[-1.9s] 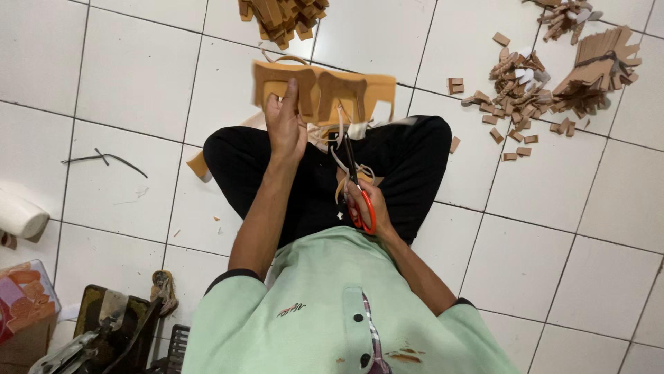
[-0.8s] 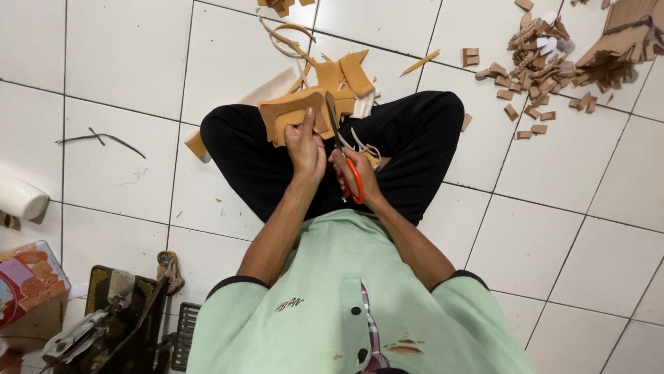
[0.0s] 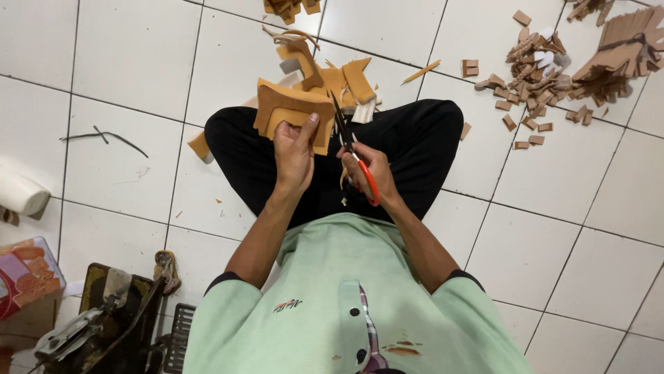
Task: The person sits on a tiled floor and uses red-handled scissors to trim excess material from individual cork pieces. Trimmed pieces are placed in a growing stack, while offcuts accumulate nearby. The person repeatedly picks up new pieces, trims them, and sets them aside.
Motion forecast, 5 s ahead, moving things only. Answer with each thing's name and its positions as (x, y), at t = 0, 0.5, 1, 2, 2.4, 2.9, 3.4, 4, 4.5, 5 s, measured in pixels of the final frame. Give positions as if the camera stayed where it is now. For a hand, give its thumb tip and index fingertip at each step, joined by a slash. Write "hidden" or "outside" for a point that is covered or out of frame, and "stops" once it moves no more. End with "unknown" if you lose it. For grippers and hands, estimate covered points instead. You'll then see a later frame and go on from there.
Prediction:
red-handled scissors: (350, 151) (367, 148) (361, 159) (364, 160) (368, 160) (384, 162) (379, 171) (348, 160) (350, 139) (356, 137)
brown U-shaped cork piece: (294, 106) (289, 86) (304, 93) (338, 134) (327, 143) (261, 16) hidden hidden hidden hidden
brown U-shaped cork piece: (303, 59) (303, 59) (303, 59) (303, 59) (303, 59) (303, 59) (301, 69) (264, 68) (279, 86) (295, 95)
left hand: (312, 115)/(309, 113) (313, 116)/(302, 120) (322, 128)/(318, 118) (329, 113)/(328, 94) (330, 123)/(332, 100) (259, 3)/outside (317, 83)/(300, 80) (284, 66)/(290, 65) (308, 84)/(311, 97) (322, 101)/(325, 98)
right hand: (343, 153)/(340, 160) (364, 149)/(351, 155) (357, 166)/(355, 176) (356, 159)/(356, 169) (368, 162)/(354, 169) (387, 157)/(375, 172) (375, 170)/(368, 184) (339, 158)/(336, 160) (343, 140)/(336, 139) (352, 139)/(343, 144)

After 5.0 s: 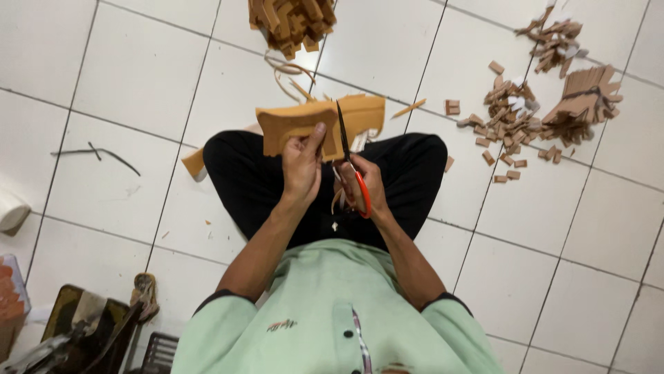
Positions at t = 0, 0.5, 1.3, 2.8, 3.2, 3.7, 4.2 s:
red-handled scissors: (349, 164) (353, 169) (358, 182) (362, 183) (376, 181) (411, 184) (417, 183)
brown U-shaped cork piece: (297, 121) (293, 116) (306, 115) (322, 164) (308, 68) hidden hidden
left hand: (318, 130)/(321, 127) (317, 131)/(317, 126) (327, 153)/(324, 138) (322, 149)/(327, 128) (288, 56)/(289, 43) (290, 92)/(281, 79) (313, 117)/(304, 94)
right hand: (345, 165)/(336, 170) (348, 171)/(338, 171) (357, 186)/(350, 193) (363, 188)/(352, 195) (378, 178)/(366, 192) (411, 175)/(397, 189) (418, 173)/(403, 186)

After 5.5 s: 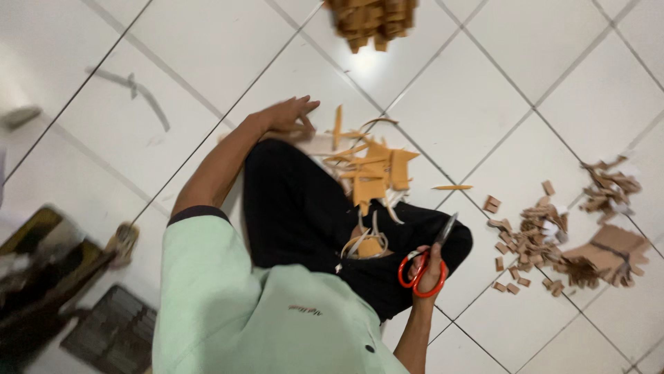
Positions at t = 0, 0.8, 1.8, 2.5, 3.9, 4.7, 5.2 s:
red-handled scissors: (433, 256) (433, 244) (402, 234) (463, 307) (429, 298) stops
bunch of yellow offcuts: (373, 168) (373, 168) (373, 168) (384, 164) (358, 156) (355, 119) (355, 119)
thin black cord: (133, 86) (214, 88) (256, 76) stops
left hand: (322, 123)/(327, 105) (264, 127)/(232, 101) (348, 222)/(355, 181) (357, 162)/(356, 125) (313, 179)/(322, 175) (373, 202)/(380, 182) (379, 122)/(379, 118)
right hand: (439, 245)/(420, 250) (438, 228)/(424, 237) (388, 231)/(391, 224) (476, 298)/(459, 287) (382, 149)/(382, 137) (373, 250)/(365, 242) (393, 230)/(385, 220)

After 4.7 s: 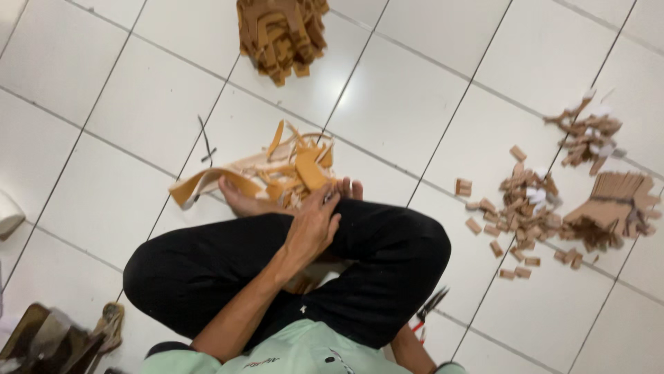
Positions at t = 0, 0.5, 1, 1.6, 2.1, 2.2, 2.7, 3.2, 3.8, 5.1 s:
brown U-shaped cork piece: hidden hidden hidden hidden (299, 85) (295, 86) (322, 158) (330, 180) (307, 148) (376, 111)
stack of brown and yellow cork pieces: (282, 35) (282, 35) (282, 35) (283, 12) (264, 20) (267, 47) stops
left hand: (337, 218)/(339, 196) (332, 142)/(332, 138) (318, 34)/outside (331, 16)/outside (295, 66)/(297, 48) (288, 74)/(294, 51) (309, 147)/(308, 129) (309, 159)/(320, 159) (318, 148)/(307, 131) (285, 63)/(277, 51)
right hand: (367, 269)/(358, 262) (379, 242)/(370, 234) (408, 248)/(408, 239) (436, 241)/(434, 239) (413, 206)/(434, 202) (398, 191)/(419, 183) (314, 144)/(318, 135) (328, 150)/(322, 156) (326, 152)/(327, 146) (367, 101)/(375, 106)

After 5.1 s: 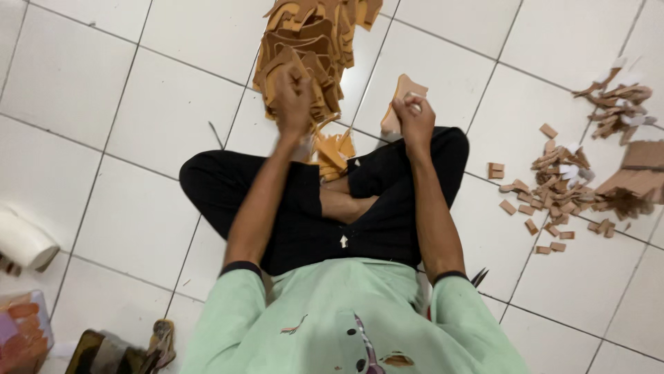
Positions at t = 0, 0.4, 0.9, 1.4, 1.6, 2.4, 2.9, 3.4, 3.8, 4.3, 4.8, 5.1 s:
brown U-shaped cork piece: (403, 102) (433, 83) (443, 82) (484, 71) (477, 68) (465, 76) stops
brown U-shaped cork piece: hidden (293, 73) (313, 122) (314, 133) (315, 134) (380, 169) (346, 132) (339, 160) (356, 135) (505, 66) (479, 82) (479, 82)
brown U-shaped cork piece: hidden hidden hidden hidden hidden hidden hidden hidden hidden hidden (311, 82) (363, 147)
left hand: (308, 63)/(297, 50) (288, 60)/(284, 21) (306, 109)/(303, 96) (308, 116)/(305, 109) (307, 118)/(303, 110) (362, 158)/(372, 158) (352, 152)/(320, 115) (350, 132)/(338, 127) (339, 127)/(341, 120) (334, 125)/(332, 116) (311, 82)/(321, 57) (354, 132)/(349, 119)
right hand: (392, 93)/(400, 97) (396, 85)/(412, 82) (383, 90)/(417, 73) (417, 68)/(471, 63) (426, 79)/(473, 64) (373, 137)/(367, 149) (363, 138)/(365, 129) (350, 155)/(342, 148) (345, 153)/(355, 149) (505, 60)/(503, 64) (494, 89)/(498, 87) (346, 152)/(363, 127)

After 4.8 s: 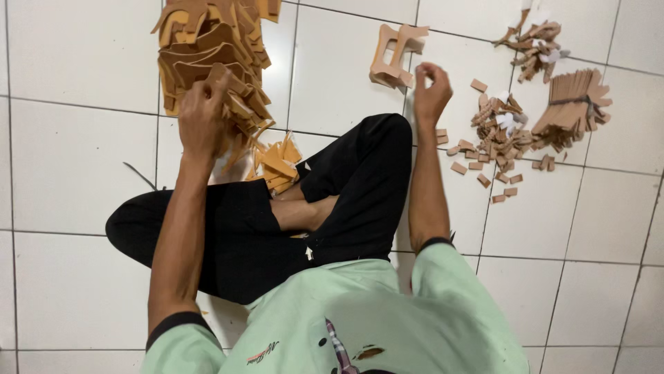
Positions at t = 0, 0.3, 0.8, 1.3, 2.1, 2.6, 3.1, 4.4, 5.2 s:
brown U-shaped cork piece: (228, 91) (302, 150) (313, 166) (276, 153) (280, 166) (280, 141) (303, 152) (396, 58) (396, 58)
brown U-shaped cork piece: hidden hidden hidden hidden hidden hidden hidden (226, 80) (315, 179)
left hand: (229, 91)/(231, 62) (288, 136)/(280, 123) (283, 147)/(295, 159) (288, 163)/(243, 136) (268, 137)/(258, 124) (254, 129)/(259, 115) (299, 155)/(294, 148) (212, 70)/(196, 39) (284, 166)/(298, 162)
right hand: (417, 56)/(421, 53) (285, 159)/(296, 128) (295, 132)/(288, 141) (296, 138)/(292, 128) (292, 153)/(286, 145) (284, 152)/(292, 144) (302, 164)/(303, 155) (305, 128)/(311, 121) (299, 142)/(290, 151)

